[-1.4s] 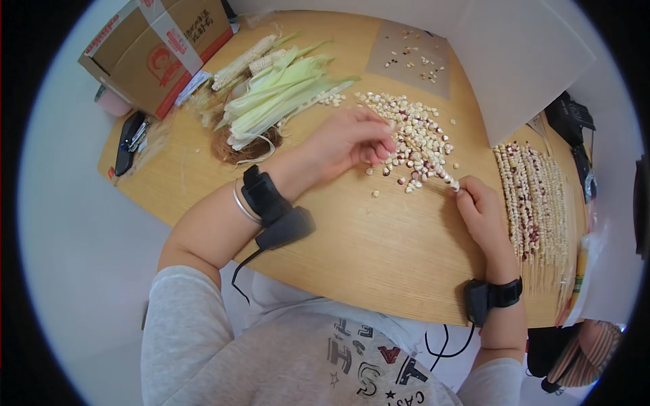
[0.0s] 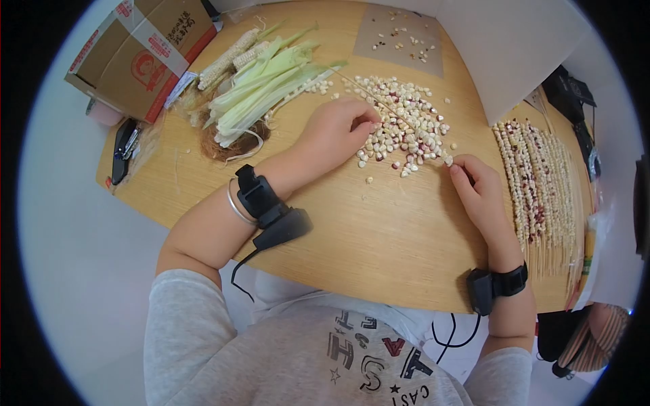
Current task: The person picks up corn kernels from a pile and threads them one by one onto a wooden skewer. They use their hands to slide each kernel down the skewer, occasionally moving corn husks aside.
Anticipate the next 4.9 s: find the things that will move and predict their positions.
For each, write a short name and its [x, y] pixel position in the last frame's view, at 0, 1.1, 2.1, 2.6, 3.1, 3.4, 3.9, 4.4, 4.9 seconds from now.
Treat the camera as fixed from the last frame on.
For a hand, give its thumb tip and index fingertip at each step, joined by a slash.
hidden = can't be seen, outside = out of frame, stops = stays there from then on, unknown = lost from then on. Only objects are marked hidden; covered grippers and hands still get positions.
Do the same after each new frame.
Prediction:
left hand: [369, 126]/[374, 116] [372, 130]/[376, 120] [368, 121]/[363, 118] [335, 84]/[341, 79] [326, 80]/[331, 74] [327, 80]/[332, 74] unknown

